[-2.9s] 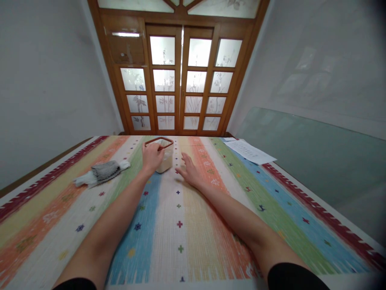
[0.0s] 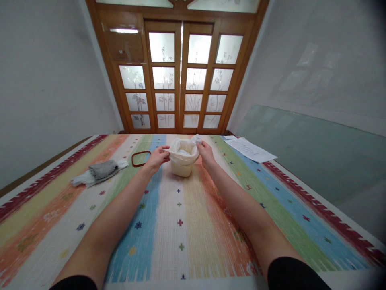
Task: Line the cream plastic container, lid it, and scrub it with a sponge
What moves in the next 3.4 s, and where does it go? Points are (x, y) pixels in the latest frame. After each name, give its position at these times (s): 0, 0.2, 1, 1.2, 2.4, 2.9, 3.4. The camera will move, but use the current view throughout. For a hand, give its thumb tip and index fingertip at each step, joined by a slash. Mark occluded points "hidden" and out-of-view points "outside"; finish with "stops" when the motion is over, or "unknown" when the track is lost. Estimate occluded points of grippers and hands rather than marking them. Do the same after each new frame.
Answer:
white plastic liner bag: (183, 149) (183, 148) (177, 147) (174, 151) (173, 158) (171, 155) (177, 144)
left hand: (172, 153)/(170, 148) (168, 150)/(167, 145) (168, 141)/(169, 139) (176, 147)/(173, 139) (163, 139)/(163, 142) (155, 133)/(155, 131) (166, 142)/(169, 143)
right hand: (196, 143)/(194, 144) (199, 140)/(198, 143) (176, 158)/(170, 160) (173, 172)/(166, 175) (190, 151)/(185, 150) (186, 161)/(181, 145) (191, 144)/(189, 149)

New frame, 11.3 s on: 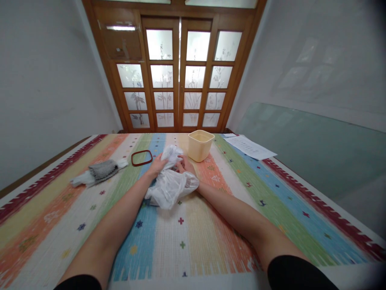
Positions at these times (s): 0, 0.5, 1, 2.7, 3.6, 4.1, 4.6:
white plastic liner bag: (172, 180) (171, 179) (173, 183) (173, 175) (174, 168) (172, 165) (173, 170)
left hand: (169, 160)/(169, 155) (169, 165)/(167, 159) (172, 170)/(170, 161) (170, 163)/(171, 165) (138, 169)/(142, 164) (139, 163)/(142, 156) (158, 167)/(156, 162)
right hand: (177, 164)/(176, 158) (171, 168)/(167, 163) (171, 161)/(166, 156) unknown

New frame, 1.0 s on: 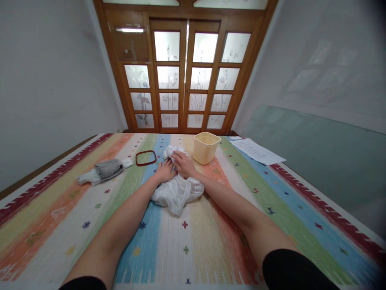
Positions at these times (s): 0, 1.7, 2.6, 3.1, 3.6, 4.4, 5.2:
white plastic liner bag: (177, 185) (178, 177) (179, 170) (177, 167) (178, 172) (178, 176) (181, 163)
left hand: (176, 172)/(175, 162) (174, 165)/(176, 167) (143, 170)/(147, 165) (144, 163)/(147, 157) (163, 168)/(161, 163) (177, 195)/(174, 185) (130, 163)/(133, 153)

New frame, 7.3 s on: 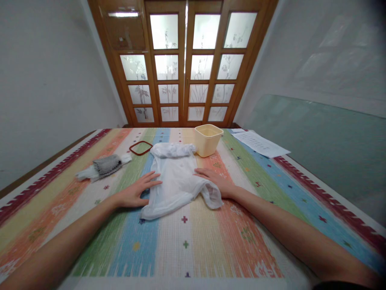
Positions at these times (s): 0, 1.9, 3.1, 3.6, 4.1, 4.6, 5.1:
white plastic liner bag: (177, 180) (172, 164) (175, 160) (176, 161) (176, 161) (176, 165) (175, 165)
left hand: (149, 201)/(162, 183) (161, 160)/(164, 160) (175, 163)/(177, 164) (172, 165)/(177, 168) (175, 166)/(176, 176) (178, 165)/(186, 164) (173, 161)/(179, 165)
right hand: (201, 188)/(194, 176) (181, 166)/(184, 179) (174, 175)/(175, 173) (176, 172)/(177, 165) (181, 165)/(181, 167) (185, 163)/(186, 166) (181, 169)/(181, 170)

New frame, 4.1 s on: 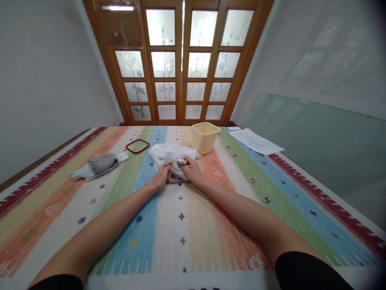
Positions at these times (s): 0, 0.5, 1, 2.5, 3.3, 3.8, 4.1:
left hand: (173, 164)/(173, 174) (175, 163)/(183, 161) (170, 159)/(176, 162) (177, 169)/(178, 166) (176, 167)/(178, 158) (163, 154)/(168, 159) (168, 163)/(168, 158)
right hand: (178, 163)/(179, 164) (183, 161)/(183, 163) (179, 166)/(178, 168) (177, 167)/(176, 174) (179, 164)/(177, 163) (197, 149)/(198, 155) (195, 151)/(195, 156)

